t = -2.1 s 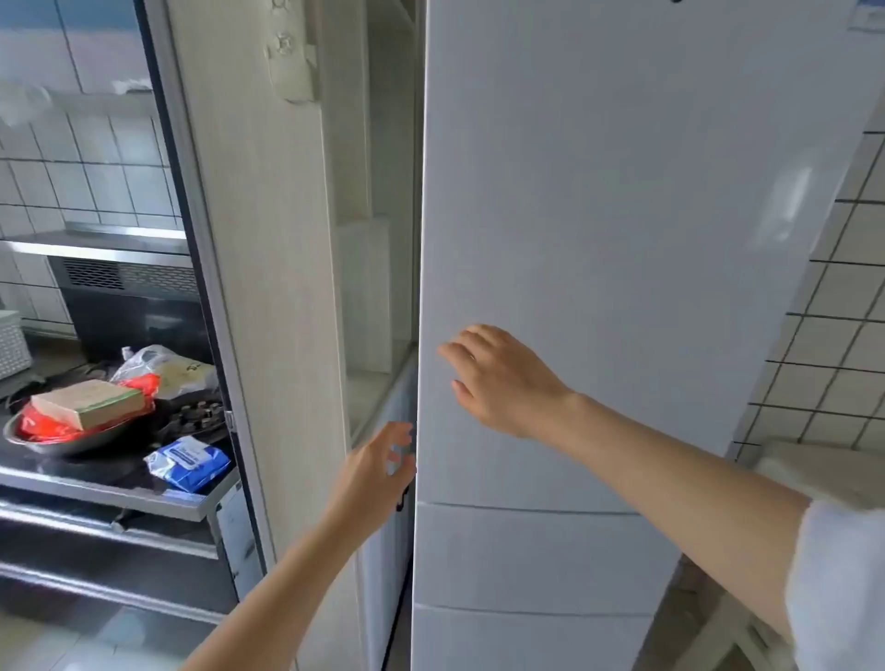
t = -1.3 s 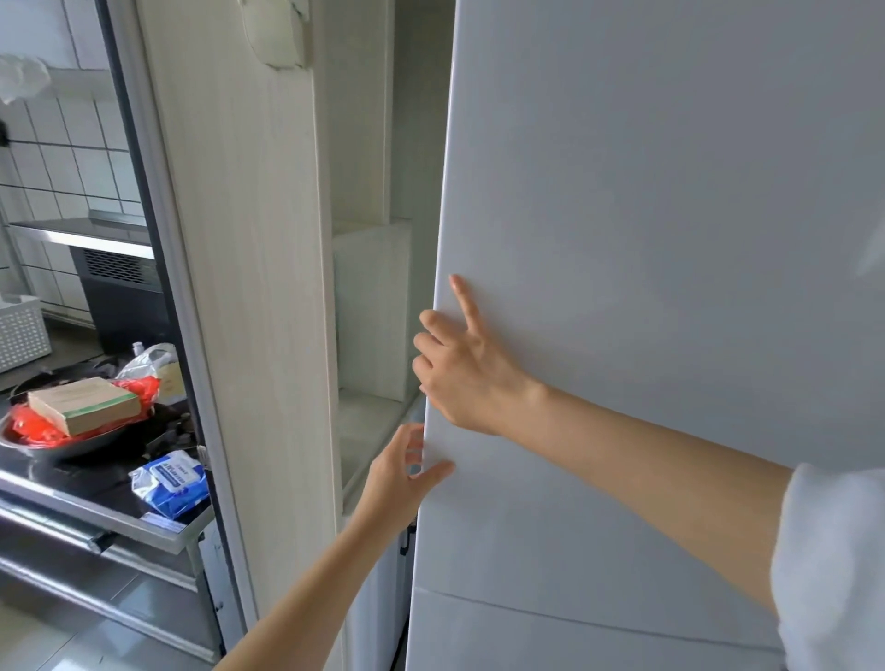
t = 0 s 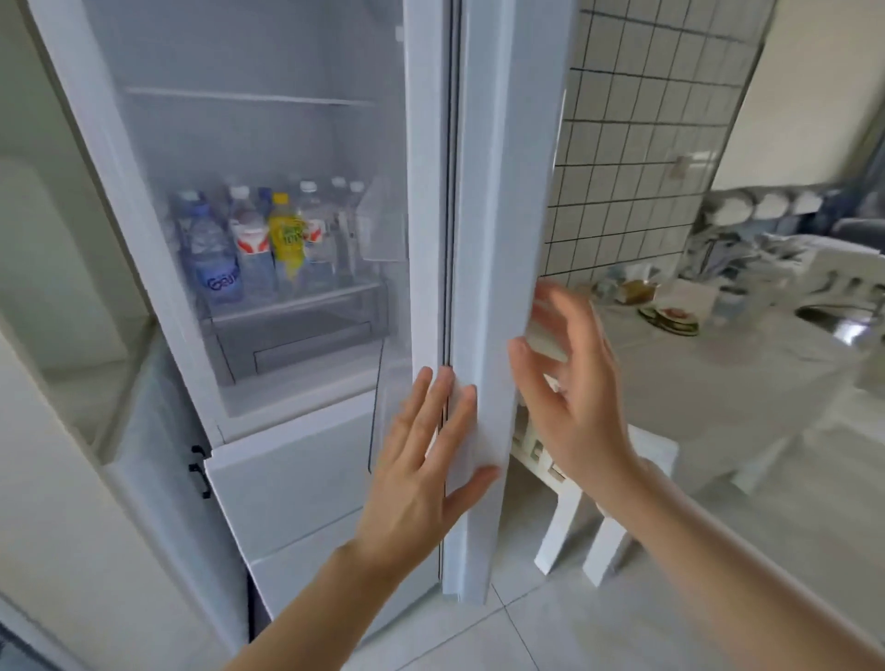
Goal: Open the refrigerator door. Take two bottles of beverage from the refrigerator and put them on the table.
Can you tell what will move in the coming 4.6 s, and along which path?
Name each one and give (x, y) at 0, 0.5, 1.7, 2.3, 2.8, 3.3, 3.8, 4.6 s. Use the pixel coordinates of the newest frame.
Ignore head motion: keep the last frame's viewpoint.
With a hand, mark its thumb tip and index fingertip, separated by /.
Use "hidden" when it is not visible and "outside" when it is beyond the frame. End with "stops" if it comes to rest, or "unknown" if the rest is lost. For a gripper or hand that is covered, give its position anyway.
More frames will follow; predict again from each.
white refrigerator door: (470, 263) (592, 252) (634, 212) (559, 245) stops
left hand: (496, 459)/(465, 383) (678, 427)/(690, 362) (715, 374)/(722, 339) (516, 356)/(512, 339) (301, 327)/(299, 313) (247, 280)/(229, 263) (242, 261)/(203, 246) (250, 262)/(217, 263)
right hand: (512, 337)/(529, 283) (744, 301)/(737, 277) (800, 276)/(807, 242) (581, 317)/(571, 290) (364, 291)/(362, 273) (300, 256)/(309, 242) (287, 251)/(303, 228) (279, 248)/(303, 230)

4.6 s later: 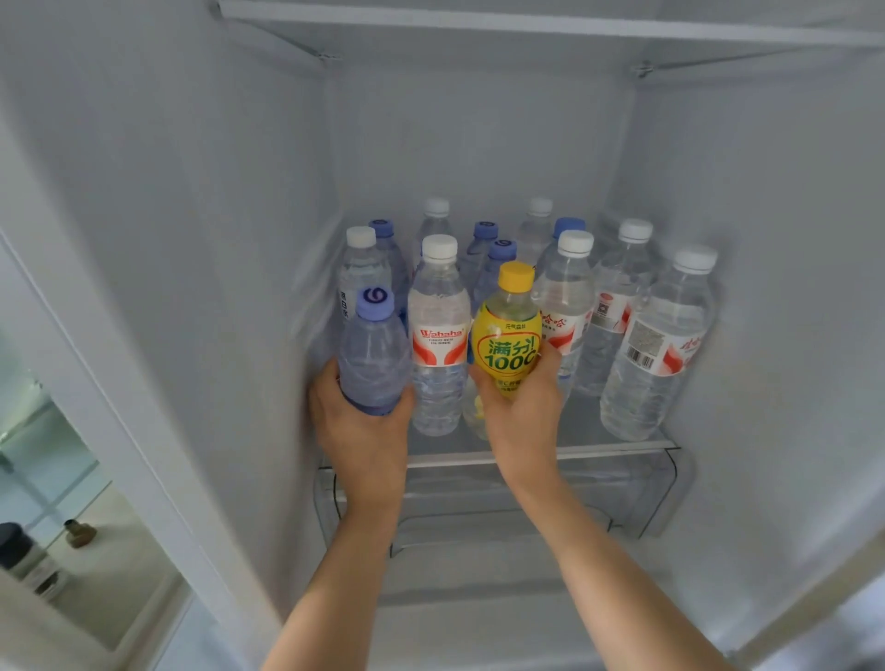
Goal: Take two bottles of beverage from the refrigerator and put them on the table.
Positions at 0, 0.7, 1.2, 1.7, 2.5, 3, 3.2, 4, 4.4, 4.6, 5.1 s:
blue Ganten bottle: (373, 362) (390, 643) outside hidden hidden hidden hidden outside outside outside outside
yellow-label drink bottle: (505, 350) outside hidden hidden hidden hidden hidden outside outside outside outside
left hand: (413, 383)/(360, 370) outside unknown
right hand: (470, 362)/(524, 327) outside unknown

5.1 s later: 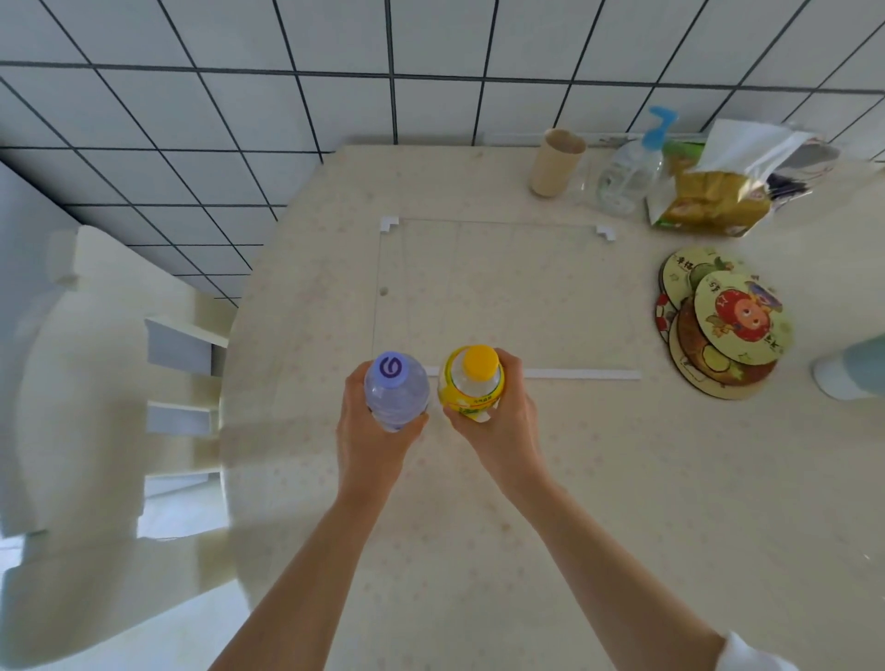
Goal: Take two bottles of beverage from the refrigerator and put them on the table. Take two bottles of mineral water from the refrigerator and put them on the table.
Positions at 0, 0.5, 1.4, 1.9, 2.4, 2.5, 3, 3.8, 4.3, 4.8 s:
left hand: (431, 413)/(386, 369) (383, 440)/(357, 409) outside unknown
right hand: (442, 405)/(480, 358) (480, 441)/(506, 400) outside unknown

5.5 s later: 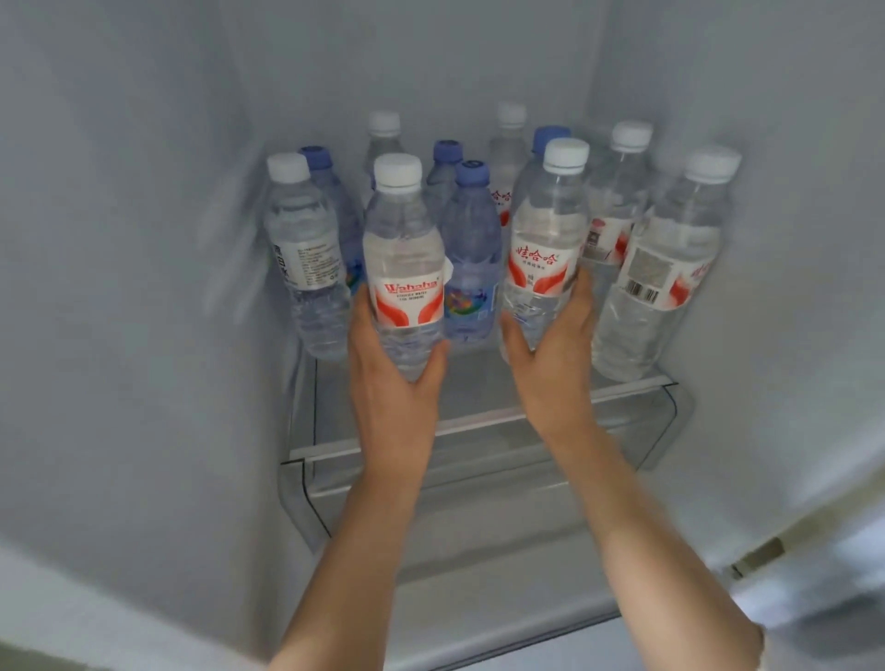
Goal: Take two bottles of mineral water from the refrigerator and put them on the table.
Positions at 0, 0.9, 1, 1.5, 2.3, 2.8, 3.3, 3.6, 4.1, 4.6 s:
red-label Wahaha water bottle: (405, 277) (426, 351) (441, 401) outside outside hidden hidden hidden hidden hidden
red-label Wahaha water bottle: (545, 253) (632, 336) (663, 383) outside hidden hidden hidden hidden hidden hidden
left hand: (445, 341)/(365, 289) (506, 439)/(384, 374) (531, 500)/(406, 440) outside unknown
right hand: (508, 316)/(579, 272) (571, 418)/(676, 344) (602, 481)/(707, 396) outside unknown

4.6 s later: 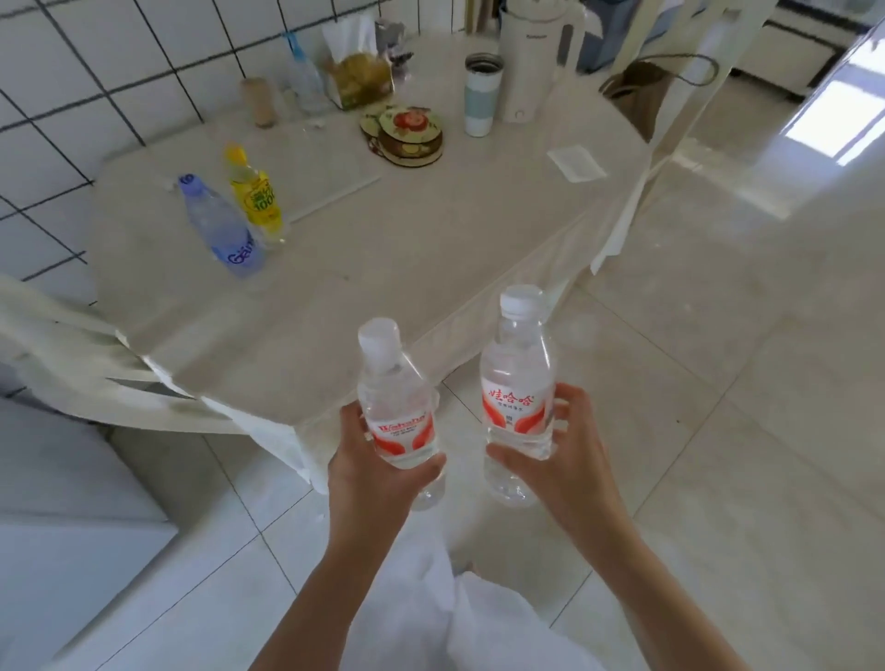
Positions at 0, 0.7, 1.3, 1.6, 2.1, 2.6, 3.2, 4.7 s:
red-label Wahaha water bottle: (400, 412) (325, 196) (296, 165) (295, 172) (297, 175) (299, 183) (293, 177) hidden
red-label Wahaha water bottle: (516, 396) (411, 175) (350, 135) (334, 149) (339, 164) (338, 163) (333, 159) hidden
left hand: (449, 463)/(386, 409) (367, 237)/(318, 206) (332, 180)/(286, 177) (326, 184)/(280, 181) (325, 184)/(284, 184) (326, 192)/(288, 193) (321, 204)/(294, 202) outside
right hand: (485, 448)/(539, 388) (393, 219)/(417, 179) (353, 170)/(355, 139) (343, 177)/(334, 149) (345, 188)/(333, 158) (341, 185)/(331, 157) (357, 176)/(352, 161) outside

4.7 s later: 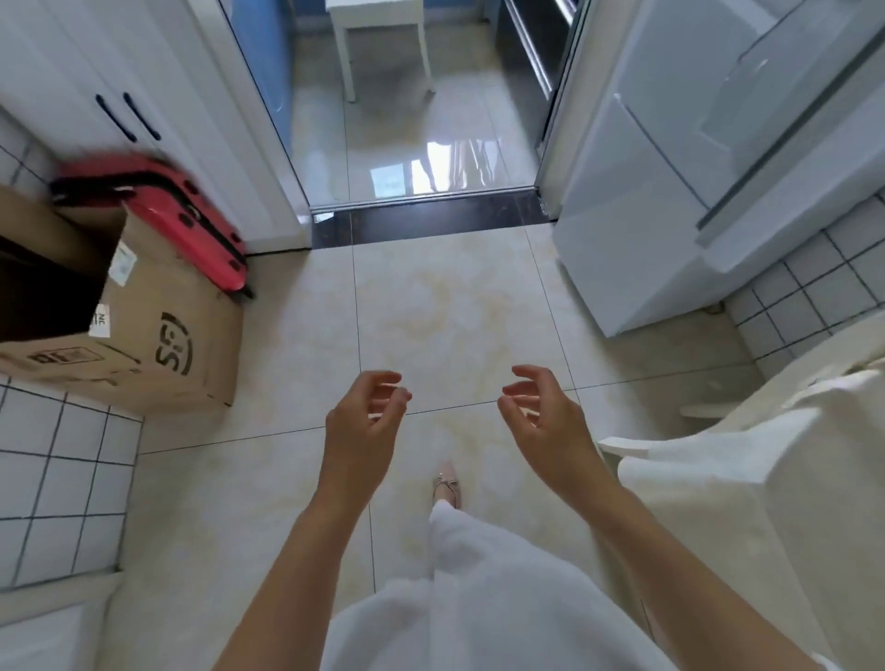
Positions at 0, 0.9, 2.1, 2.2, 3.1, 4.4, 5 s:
left hand: (400, 388)/(402, 381) (342, 103)/(349, 100) outside outside outside outside outside
right hand: (501, 395)/(511, 369) (413, 118)/(427, 110) outside outside outside outside outside

